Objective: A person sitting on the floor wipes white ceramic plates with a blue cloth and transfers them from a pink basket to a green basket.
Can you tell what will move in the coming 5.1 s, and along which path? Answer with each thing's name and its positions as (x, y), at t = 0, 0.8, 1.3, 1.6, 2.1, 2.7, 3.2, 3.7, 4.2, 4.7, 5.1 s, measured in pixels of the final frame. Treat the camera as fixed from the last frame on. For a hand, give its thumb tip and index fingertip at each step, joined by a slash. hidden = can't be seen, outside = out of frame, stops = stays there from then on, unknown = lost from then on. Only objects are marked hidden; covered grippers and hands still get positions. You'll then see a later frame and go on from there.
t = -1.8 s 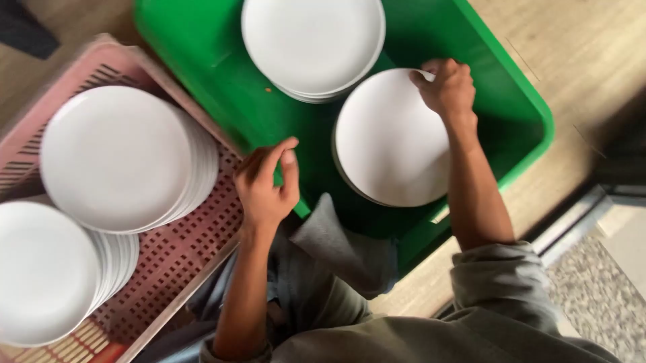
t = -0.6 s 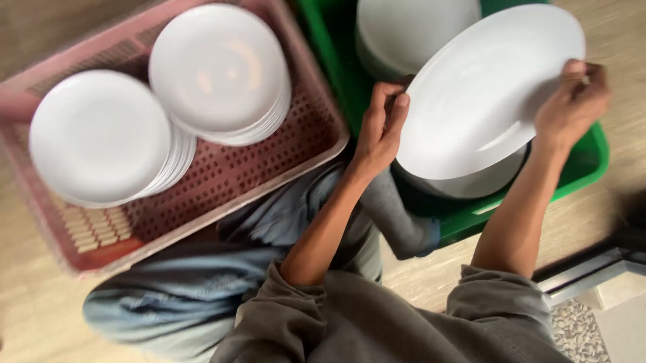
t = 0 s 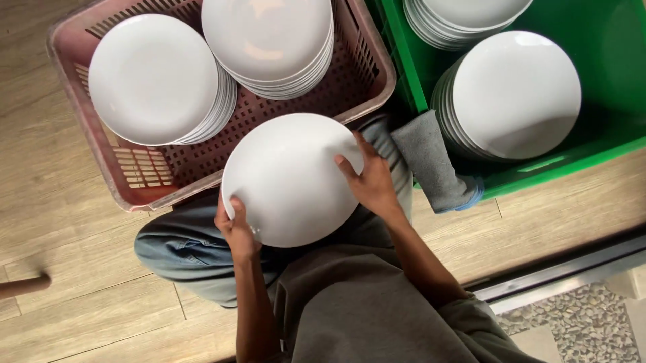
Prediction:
white ceramic plate: (293, 179) (315, 142) (314, 147) (312, 146) (308, 150) (313, 148) (314, 148) (316, 144) (322, 141) (317, 143) (319, 132)
grey-blue cloth: (434, 163) (434, 163) (453, 152) (497, 136) (339, 127) (316, 151) (314, 154) (318, 153) (318, 115) (335, 145) (339, 131)
left hand: (234, 195)/(226, 177) (254, 124)/(261, 111) (261, 126)/(269, 122) (254, 129)/(267, 122) (258, 124)/(271, 129) (252, 124)/(269, 124) (252, 124)/(267, 117) (254, 124)/(266, 115) (241, 126)/(257, 116) (251, 120)/(263, 140) (254, 116)/(261, 115)
right hand: (338, 153)/(354, 132) (396, 183)/(444, 118) (462, 156)/(454, 148) (541, 149)/(534, 137) (322, 171)/(317, 139) (336, 129)/(349, 112) (329, 127)/(342, 116) (283, 158)/(290, 121) (279, 133)/(275, 94) (298, 162)/(292, 128) (304, 150)/(296, 116)

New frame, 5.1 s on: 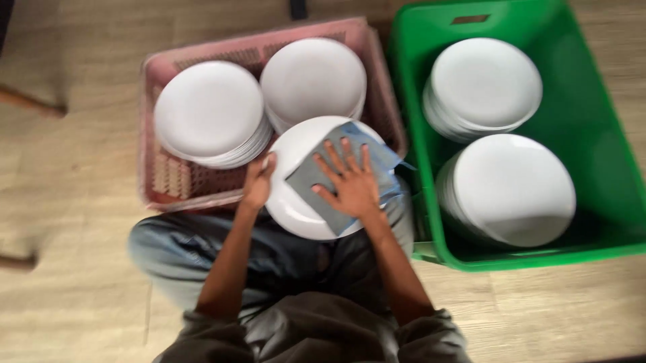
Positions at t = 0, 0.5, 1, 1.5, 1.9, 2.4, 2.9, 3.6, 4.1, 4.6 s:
white ceramic plate: (328, 177) (335, 167) (337, 172) (334, 169) (332, 168) (338, 171) (338, 175) (333, 168) (336, 168) (337, 176)
grey-blue cloth: (345, 177) (346, 159) (346, 176) (344, 173) (358, 151) (326, 164) (363, 172) (354, 161) (330, 152) (315, 187)
left hand: (277, 150)/(282, 153) (281, 140)/(293, 150) (277, 141)/(293, 152) (274, 141)/(290, 143) (280, 144)/(295, 140) (273, 135)/(302, 139) (293, 126)/(294, 128) (282, 132)/(284, 130) (248, 136)/(286, 127) (247, 135)/(294, 128)
right hand: (312, 187)/(312, 155) (314, 153)/(327, 119) (309, 169)/(330, 135) (306, 170)/(325, 136) (316, 149)/(339, 111) (284, 166)/(299, 125) (333, 163)/(345, 132) (322, 153)/(333, 122) (294, 148)/(297, 116) (283, 176)/(291, 146)

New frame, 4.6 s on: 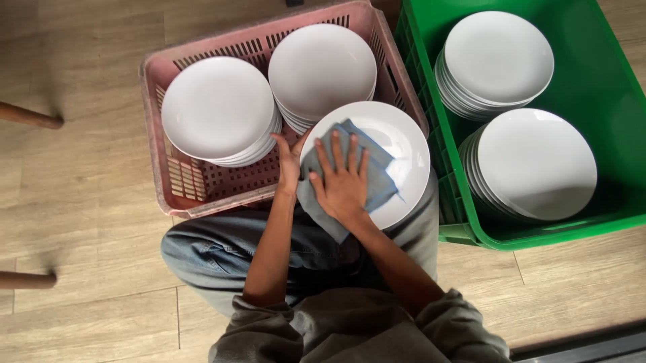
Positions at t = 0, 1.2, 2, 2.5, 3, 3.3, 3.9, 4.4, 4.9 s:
white ceramic plate: (364, 166) (364, 164) (365, 163) (362, 163) (363, 163) (363, 162) (376, 153) (374, 156) (372, 157)
grey-blue cloth: (343, 179) (393, 182) (368, 154) (376, 168) (380, 156) (380, 151) (391, 125) (363, 156) (390, 154)
left hand: (271, 133)/(315, 121) (281, 131)/(323, 118) (289, 130)/(323, 114) (293, 126)/(317, 114) (309, 134)/(316, 127) (301, 127)/(327, 130) (314, 124)/(334, 123) (295, 124)/(326, 121) (314, 128)/(323, 127)
right hand: (310, 171)/(315, 140) (363, 179)/(378, 148) (339, 151)/(340, 124) (345, 168)/(352, 135) (348, 161)/(349, 129) (346, 151)/(348, 120) (358, 128)/(369, 91) (330, 146)/(356, 115) (369, 144)/(379, 116)

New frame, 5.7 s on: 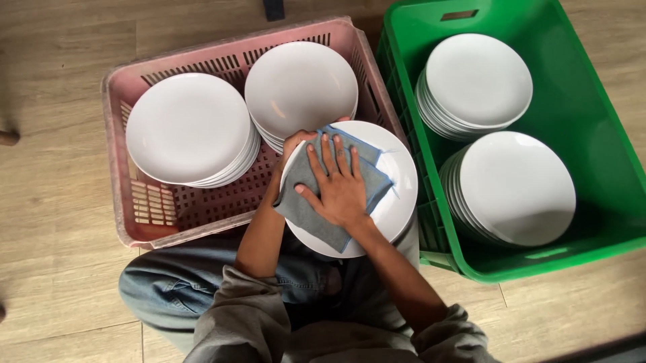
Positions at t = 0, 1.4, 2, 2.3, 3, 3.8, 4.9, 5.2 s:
white ceramic plate: (349, 189) (353, 193) (354, 203) (359, 212) stops
grey-blue cloth: (333, 188) (371, 211) (378, 195) (379, 201) (335, 208) (341, 194) (380, 217) (341, 211)
left hand: (327, 125)/(346, 131) (287, 190)/(294, 204) (296, 208)/(289, 191) (318, 254)/(292, 193) (326, 282)/(297, 198) (329, 285)/(298, 211) (323, 278)/(294, 190) (323, 275)/(295, 192)
right hand: (294, 187)/(306, 146) (345, 203)/(359, 172) (349, 191)/(358, 157) (351, 193)/(362, 160) (290, 217)/(294, 179) (293, 206)/(295, 165) (346, 215)/(364, 179) (296, 225)/(297, 188)

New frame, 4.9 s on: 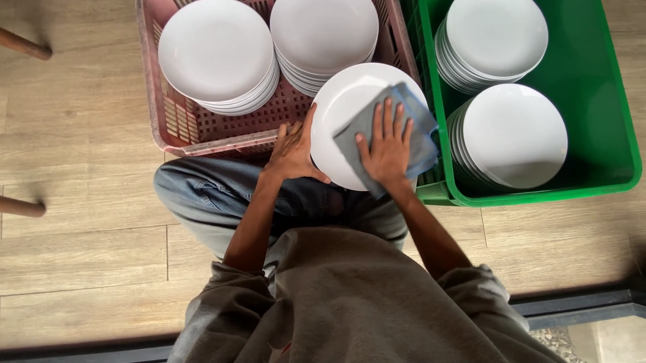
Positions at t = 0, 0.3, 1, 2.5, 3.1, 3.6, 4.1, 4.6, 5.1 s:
grey-blue cloth: (387, 139) (353, 130) (370, 139) (377, 111) (368, 107) (344, 140) (377, 136) (362, 138) (376, 141)
left hand: (332, 185)/(314, 105) (332, 183)/(314, 108) (330, 170)/(313, 141) (319, 81)/(323, 76) (317, 75)/(320, 74) (319, 77)/(323, 74) (324, 87)/(332, 74) (321, 90)/(325, 77) (417, 138)/(410, 102)
right hand: (357, 135)/(377, 103) (313, 139)/(317, 105) (339, 134)/(351, 104) (337, 116)/(352, 78) (321, 113)/(339, 72) (301, 154)/(309, 115) (343, 134)/(364, 101) (379, 70)/(384, 60) (400, 81)/(406, 91)

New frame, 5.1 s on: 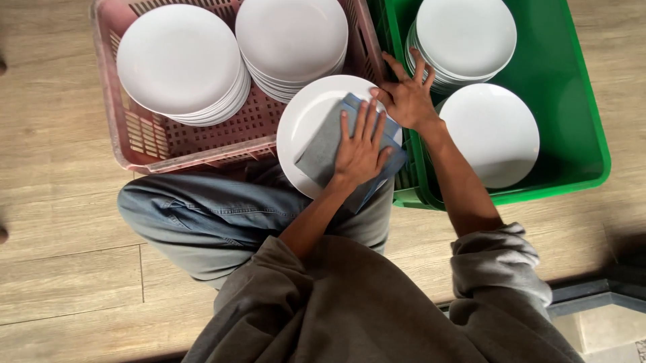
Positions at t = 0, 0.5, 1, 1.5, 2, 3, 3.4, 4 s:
grey-blue cloth: (352, 151) (341, 136) (326, 151) (356, 170) (364, 145) (319, 141) (358, 141) (359, 129)
left hand: (393, 147)/(384, 110) (374, 123)/(334, 90) (362, 142)/(329, 104) (390, 194)/(387, 150) (399, 142)/(386, 108) (356, 149)/(342, 107) (395, 153)/(388, 116) (398, 134)/(383, 99)
right hand: (372, 90)/(381, 99) (373, 85)/(387, 107) (375, 86)/(386, 104) (376, 84)/(392, 106) (376, 85)/(389, 103) (375, 84)/(383, 102) (377, 86)/(388, 106) (378, 86)/(386, 107)

